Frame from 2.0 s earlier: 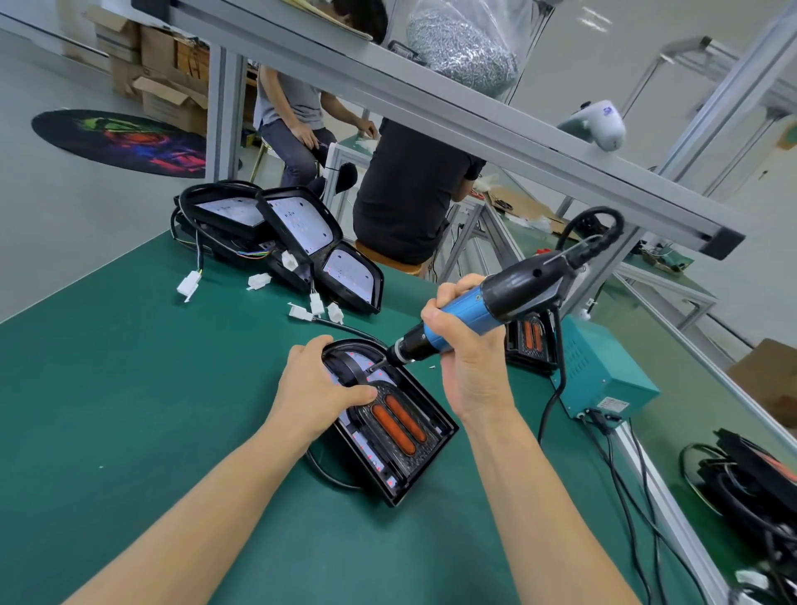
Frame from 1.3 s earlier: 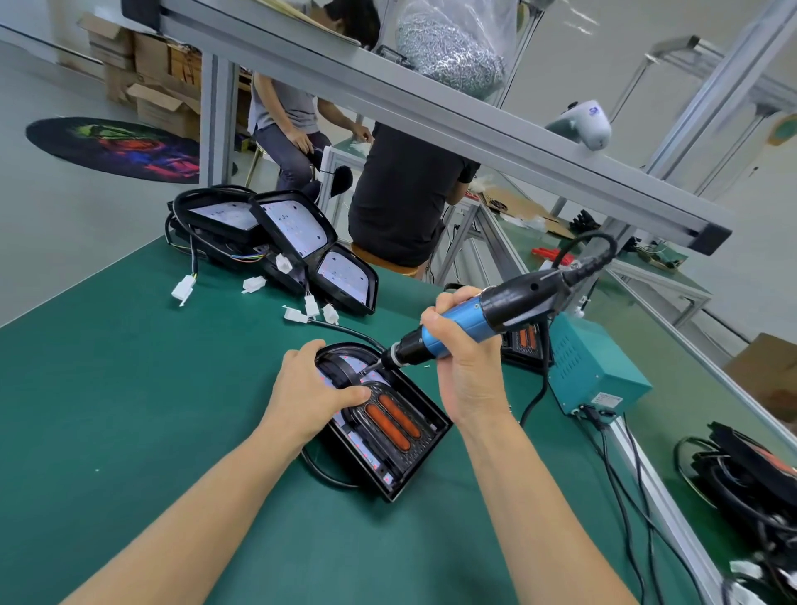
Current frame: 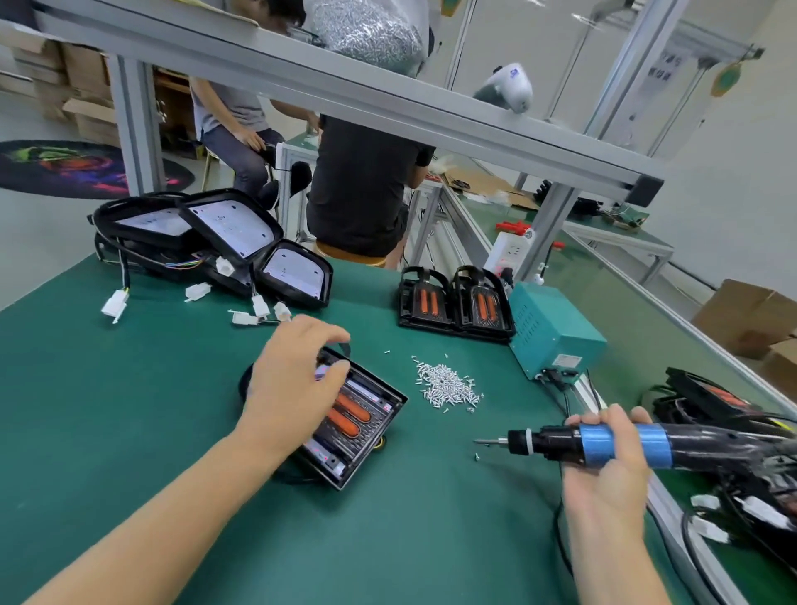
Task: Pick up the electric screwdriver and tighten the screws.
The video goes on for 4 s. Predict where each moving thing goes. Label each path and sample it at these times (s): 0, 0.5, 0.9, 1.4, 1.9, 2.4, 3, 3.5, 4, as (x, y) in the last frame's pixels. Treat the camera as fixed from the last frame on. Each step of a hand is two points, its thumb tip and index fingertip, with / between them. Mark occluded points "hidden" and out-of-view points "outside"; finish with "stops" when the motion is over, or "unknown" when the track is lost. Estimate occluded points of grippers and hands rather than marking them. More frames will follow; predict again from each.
blue and black electric screwdriver: (635, 445) (690, 442) (677, 418) (645, 398) (622, 374) (578, 351) (558, 347) (547, 357) (515, 349)
small silver screw: hidden hidden hidden hidden (387, 366) (380, 377) (373, 375) (392, 395) hidden
left hand: (341, 362)/(347, 338) (474, 443)/(484, 435) (474, 441)/(475, 442) (489, 446)/(491, 454) (384, 374)/(391, 364) (369, 385)/(379, 379) (370, 386)/(377, 382) (359, 371)/(361, 382) (378, 379)/(379, 384)
right hand: (604, 407)/(638, 408) (643, 397)/(693, 397) (629, 376)/(671, 374) (604, 358)/(640, 356) (601, 330)/(624, 329) (557, 309)/(584, 301) (524, 307)/(563, 296) (503, 324)/(540, 312) (464, 330)/(502, 312)

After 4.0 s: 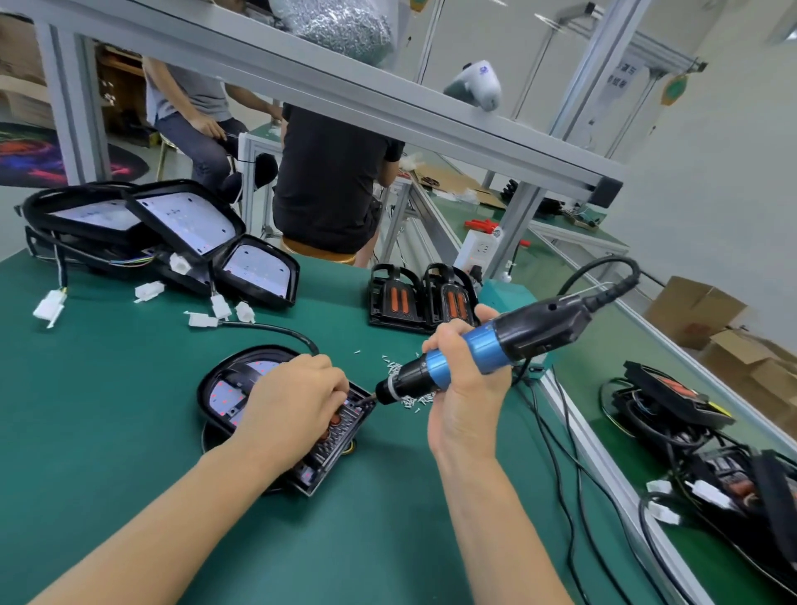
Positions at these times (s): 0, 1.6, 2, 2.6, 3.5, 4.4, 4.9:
blue and black electric screwdriver: (486, 348) hidden hidden (544, 409) (504, 384) (448, 406) (440, 411)
small silver screw: hidden hidden hidden (339, 388) (289, 407) hidden hidden
left hand: (347, 380)/(349, 386) (385, 385)/(388, 386) (373, 391)/(384, 395) (336, 393)/(329, 382) (283, 423)/(298, 404) (290, 431)/(289, 442) (289, 431)/(290, 441)

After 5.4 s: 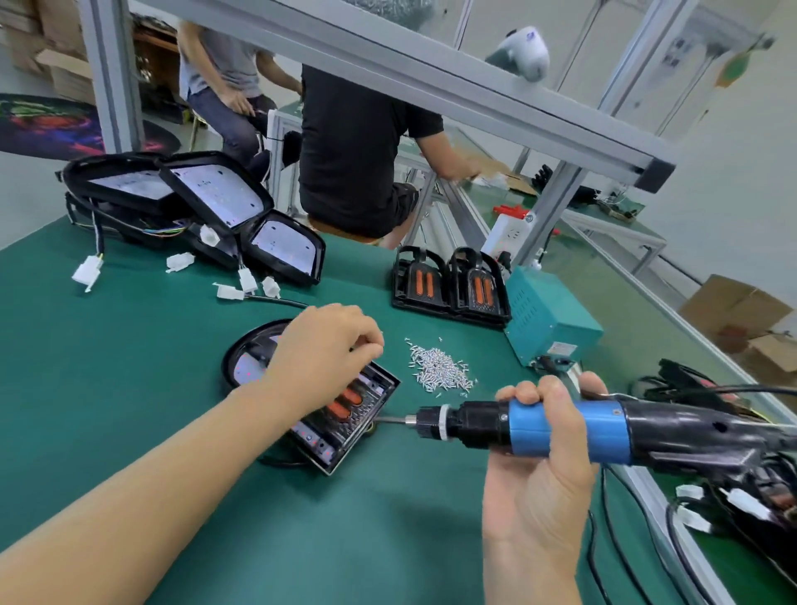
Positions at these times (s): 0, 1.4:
blue and black electric screwdriver: (585, 432) (541, 342)
left hand: (380, 341)/(381, 348) (307, 368)/(313, 368)
right hand: (543, 386)/(571, 380) (510, 297)/(548, 290)

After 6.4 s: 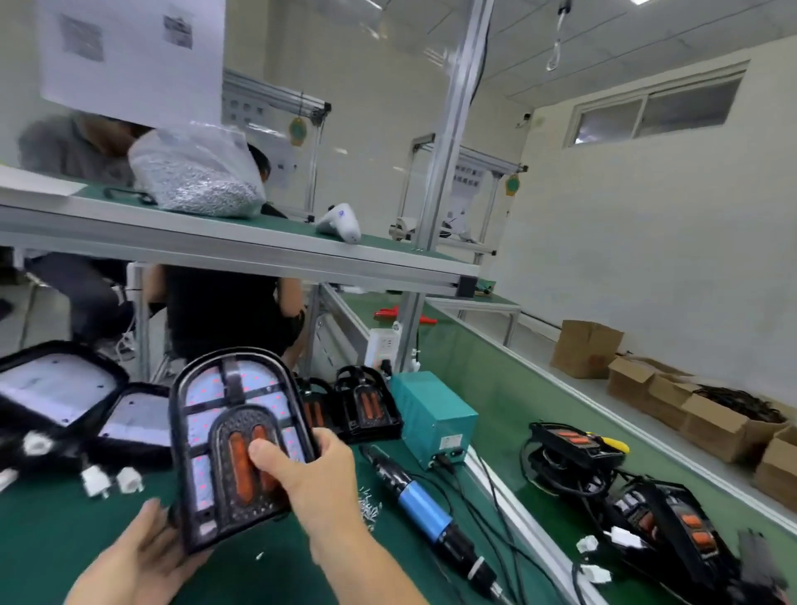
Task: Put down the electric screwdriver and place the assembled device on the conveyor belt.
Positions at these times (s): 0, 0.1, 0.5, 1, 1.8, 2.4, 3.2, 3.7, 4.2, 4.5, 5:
assembled black lamp with orange strips and cable: hidden hidden (194, 508) (133, 554) (121, 537) (172, 530) (240, 518) (310, 502) (405, 475) (453, 471) (539, 431)

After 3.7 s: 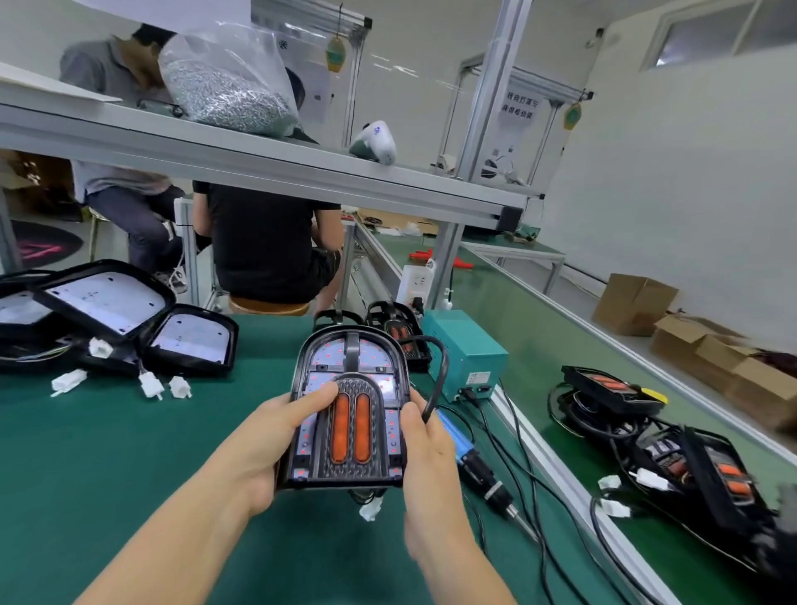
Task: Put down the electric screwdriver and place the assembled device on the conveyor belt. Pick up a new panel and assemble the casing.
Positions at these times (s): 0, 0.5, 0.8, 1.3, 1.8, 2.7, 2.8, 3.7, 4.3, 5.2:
assembled black lamp with orange strips and cable: (349, 409) (438, 395) (486, 398) (581, 370) (636, 350) (619, 371) stops
left hand: (340, 391)/(355, 402) (431, 389)/(436, 376) (485, 391)/(488, 383) (581, 364)/(584, 363) (609, 378)/(612, 331) (604, 421)/(631, 378) (603, 420)/(626, 379) (476, 397)/(498, 352) (291, 417)/(299, 358) (69, 330)/(102, 287)
right hand: (399, 402)/(388, 379) (491, 399)/(469, 378) (543, 404)/(524, 382) (641, 382)/(620, 377) (683, 366)/(669, 367) (673, 372)/(685, 378) (657, 366)/(648, 378) (537, 357)/(544, 347) (325, 385)/(336, 359) (189, 390)/(193, 355)

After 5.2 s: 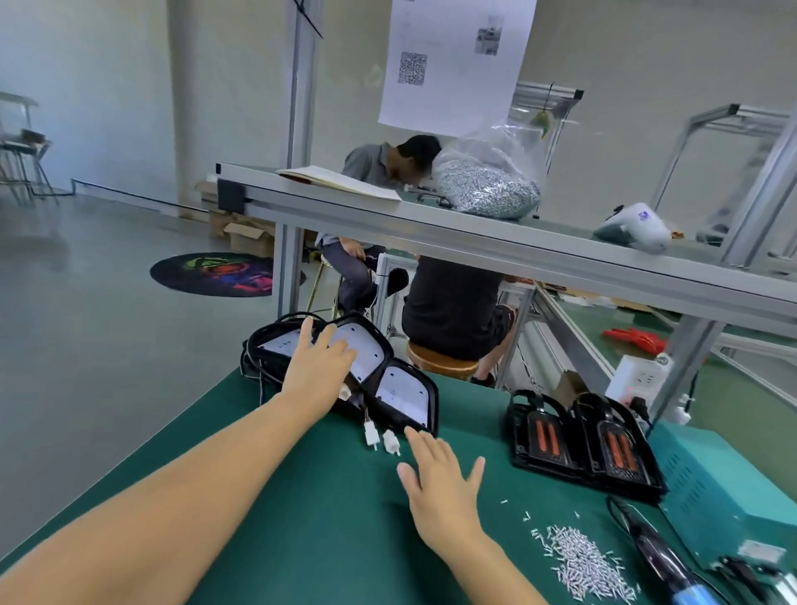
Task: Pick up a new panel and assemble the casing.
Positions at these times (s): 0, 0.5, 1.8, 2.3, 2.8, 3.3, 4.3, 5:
white LED panel in black housing with cable: (359, 348) (356, 347) (416, 468) (432, 562) (427, 558) (427, 546) (428, 531) (403, 529)
black cover frame with two orange strips: (545, 435) (545, 435) (545, 435) (545, 435) (545, 435) (545, 435) (531, 423) (433, 494)
left hand: (326, 371)/(352, 338) (304, 388)/(323, 378) (266, 454)/(272, 419) (303, 479)/(308, 447) (357, 502)/(362, 522) (348, 498)/(353, 484) (350, 498)/(360, 487) (333, 469)/(363, 492)
right hand: (407, 454)/(411, 418) (362, 391)/(374, 379) (438, 488)/(428, 476) (465, 565)/(454, 556) (461, 503)/(457, 524) (520, 488)/(533, 469) (556, 456)/(536, 434) (494, 552)/(465, 560)

